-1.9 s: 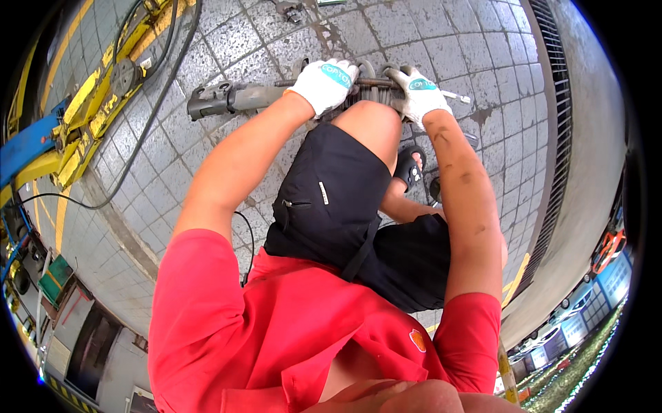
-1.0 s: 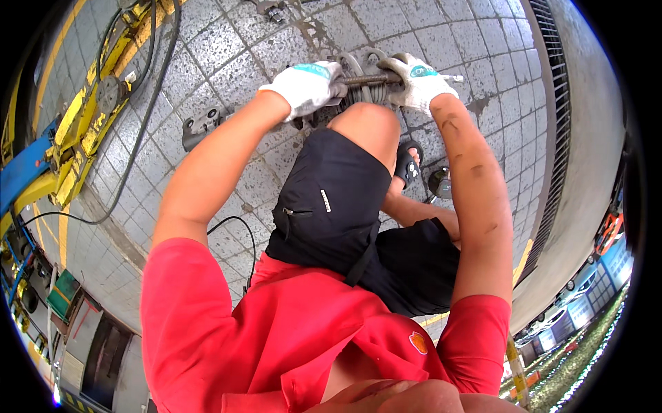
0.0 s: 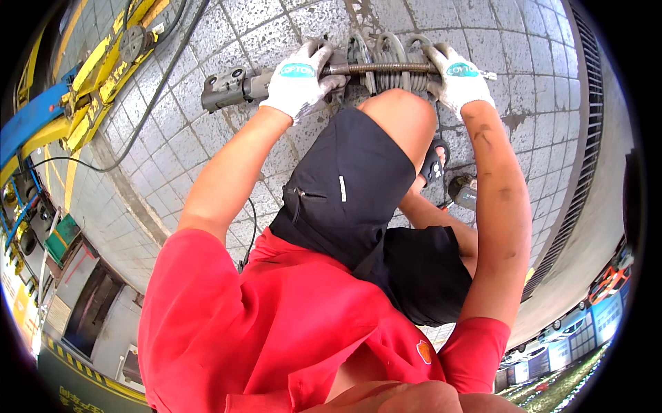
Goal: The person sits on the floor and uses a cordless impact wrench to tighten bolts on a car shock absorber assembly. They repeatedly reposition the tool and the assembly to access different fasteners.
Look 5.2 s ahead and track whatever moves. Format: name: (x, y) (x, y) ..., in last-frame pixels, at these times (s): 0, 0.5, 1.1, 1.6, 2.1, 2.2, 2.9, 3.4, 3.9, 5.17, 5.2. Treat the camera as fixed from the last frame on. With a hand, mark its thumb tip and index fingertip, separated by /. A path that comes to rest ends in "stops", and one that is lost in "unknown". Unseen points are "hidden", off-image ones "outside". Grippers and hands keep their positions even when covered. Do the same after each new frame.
shock absorber strut with coil spring: (357, 78) (365, 72) (375, 70) (366, 74) (365, 65) (365, 68) (364, 70) (367, 71) (389, 66) (404, 62) (400, 62)
cordless impact wrench: (463, 189) (463, 189) (480, 169) (477, 164) (513, 155) (517, 145) (509, 100) (507, 114) (510, 116) (502, 110) (502, 111)
threaded spring compressor: (374, 68) (385, 61) (389, 53) (380, 65) (370, 34) (369, 40) (368, 57) (371, 58) (390, 56) (405, 68) (399, 67)
left hand: (338, 78)/(329, 47) (336, 73)/(331, 43) (325, 67)/(326, 38) (318, 73)/(328, 42) (311, 66)/(320, 46) (313, 68)/(323, 47) (310, 66)/(320, 53) (317, 66)/(326, 54) (354, 76)/(373, 36) (398, 56)/(411, 35) (393, 49)/(403, 28)
right hand: (435, 80)/(426, 46) (518, 71)/(525, 49) (477, 168)/(483, 167) (474, 156)/(472, 153) (507, 153)/(504, 139) (511, 140)/(505, 130) (507, 87)/(495, 83) (503, 105)/(494, 94) (504, 117)/(494, 105) (495, 118)/(488, 111) (496, 119)/(489, 113)

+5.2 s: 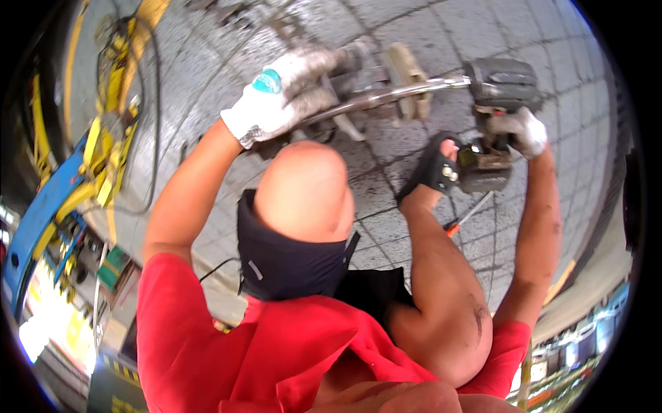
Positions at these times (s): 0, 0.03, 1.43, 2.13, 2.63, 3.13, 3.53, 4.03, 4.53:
shock absorber strut with coil spring: (333, 101) (327, 104) (312, 107) (314, 106) (328, 106) (326, 108) (314, 109) stops
cordless impact wrench: (496, 120) (497, 123) (498, 111) (492, 116) (491, 119) (489, 117) (490, 110) (491, 115) (493, 107)
threaded spring compressor: (336, 109) (327, 112) (312, 97) (317, 92) (335, 88) (340, 89) (311, 96) (310, 103) (307, 102)
left hand: (321, 98)/(335, 58) (310, 92)/(322, 53) (259, 129)/(258, 89) (259, 131)/(266, 81) (347, 104)/(357, 52) (354, 102)/(364, 55) (262, 142)/(248, 88) (271, 146)/(239, 97) (264, 142)/(236, 95)
right hand: (492, 128)/(483, 119) (493, 129)/(484, 120) (496, 114)/(482, 94) (488, 116)/(470, 95) (486, 122)/(474, 105) (486, 117)/(475, 107) (489, 114)/(472, 93) (491, 120)/(477, 100) (492, 110)/(473, 86)

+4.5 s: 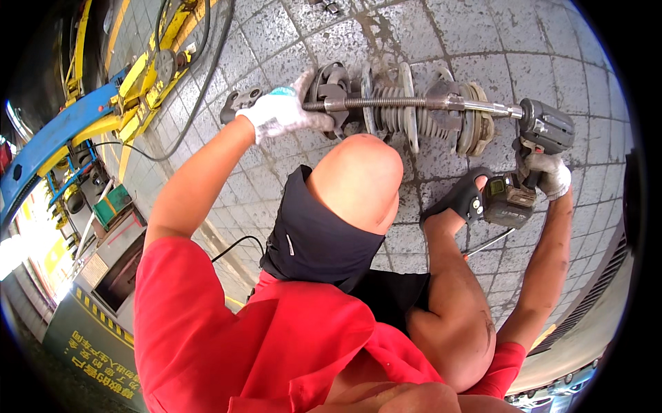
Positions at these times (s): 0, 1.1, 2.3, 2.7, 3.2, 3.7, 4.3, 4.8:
shock absorber strut with coil spring: (381, 109) (383, 109) (383, 109) (369, 105) (382, 110) (387, 115) (376, 101) (366, 97)
cordless impact wrench: (533, 160) (536, 162) (538, 153) (539, 157) (543, 156) (539, 155) (535, 149) (535, 138)
threaded spring compressor: (381, 102) (378, 99) (378, 99) (370, 97) (390, 97) (392, 99) (386, 77) (367, 66)
left hand: (329, 125)/(310, 71) (343, 76)/(331, 46) (305, 73)/(309, 47) (309, 119)/(306, 89) (360, 122)/(346, 65) (365, 113)/(365, 63) (362, 84)/(356, 46) (386, 97)/(372, 105)
right hand: (532, 162)/(522, 136) (533, 160)/(525, 142) (534, 147)/(527, 135) (543, 144)/(534, 138) (541, 156)/(536, 142) (537, 158)/(530, 138) (530, 144)/(523, 124) (531, 156)/(523, 139)

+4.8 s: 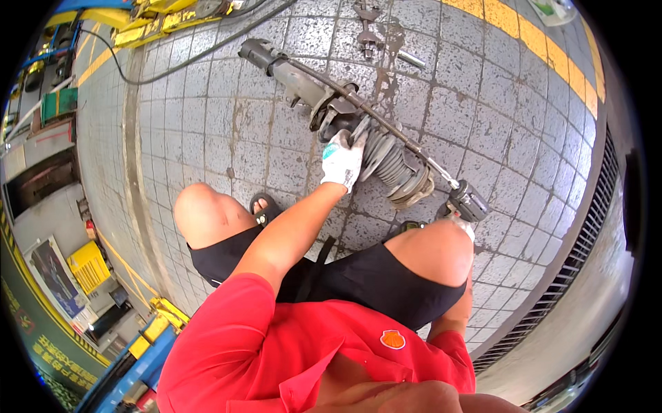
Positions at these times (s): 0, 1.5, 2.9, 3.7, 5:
cordless impact wrench: (460, 210) (464, 197) (461, 195) stops
threaded spring compressor: (362, 105) (361, 96) (360, 92) stops
left hand: (364, 134)/(347, 134) (371, 128)/(350, 128) (373, 125)/(351, 126) stops
right hand: (452, 220)/(450, 207) (457, 204)/(455, 192) stops

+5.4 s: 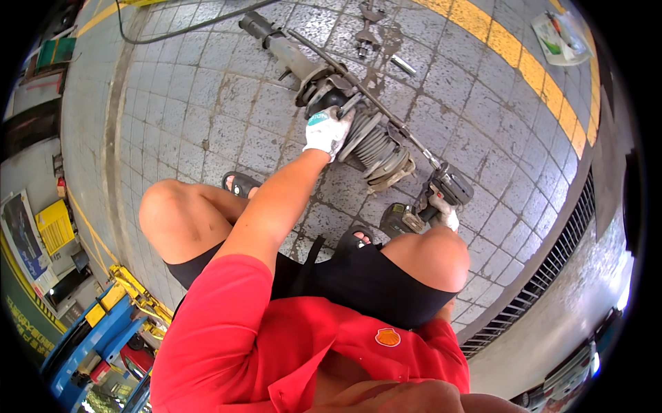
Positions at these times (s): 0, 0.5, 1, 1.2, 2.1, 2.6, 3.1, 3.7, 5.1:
shock absorber strut with coil spring: (336, 105) (342, 106) (347, 111) (352, 109) (398, 74) (395, 60) stops
cordless impact wrench: (434, 200) (447, 205) (397, 174) stops
threaded spring compressor: (368, 26) (368, 26) (367, 26) (369, 24) (399, 123) (363, 68) (364, 46) (371, 54) (388, 65)
left hand: (355, 111)/(335, 110) (364, 111)/(345, 110) (360, 126)/(350, 123) (362, 122)/(354, 122) (392, 109)/(391, 96) (378, 125)/(387, 105) (377, 69)/(373, 61) (387, 61)/(373, 62) (386, 59)/(381, 62)
right hand: (431, 198)/(428, 186) (448, 209)/(450, 211) (358, 43)/(380, 25) (367, 35)/(382, 22) (401, 195)/(417, 186) (396, 136)/(403, 124) (397, 85)/(404, 77) (408, 103)/(415, 84) (432, 103)/(434, 108)

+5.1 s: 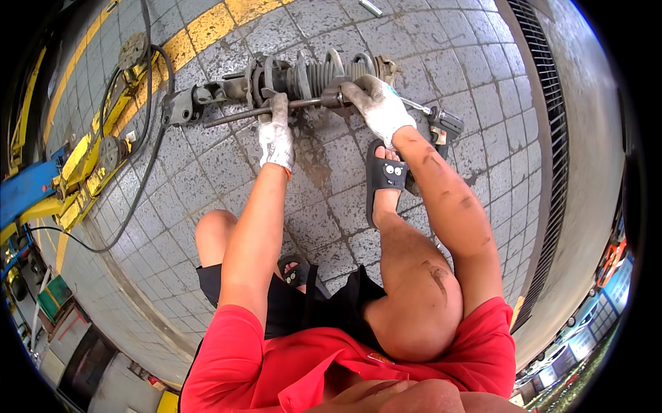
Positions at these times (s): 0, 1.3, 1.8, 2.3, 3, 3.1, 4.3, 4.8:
cordless impact wrench: (440, 139) (440, 158) (450, 158) (450, 132) (439, 125) (440, 125) (438, 132) (436, 131)
right hand: (347, 91)/(353, 90) (440, 143)/(440, 138) (451, 150)/(446, 135) (445, 133)/(434, 115) (435, 134)/(425, 114) (435, 133)/(424, 113) (431, 138)/(426, 125) (432, 139)/(428, 125)

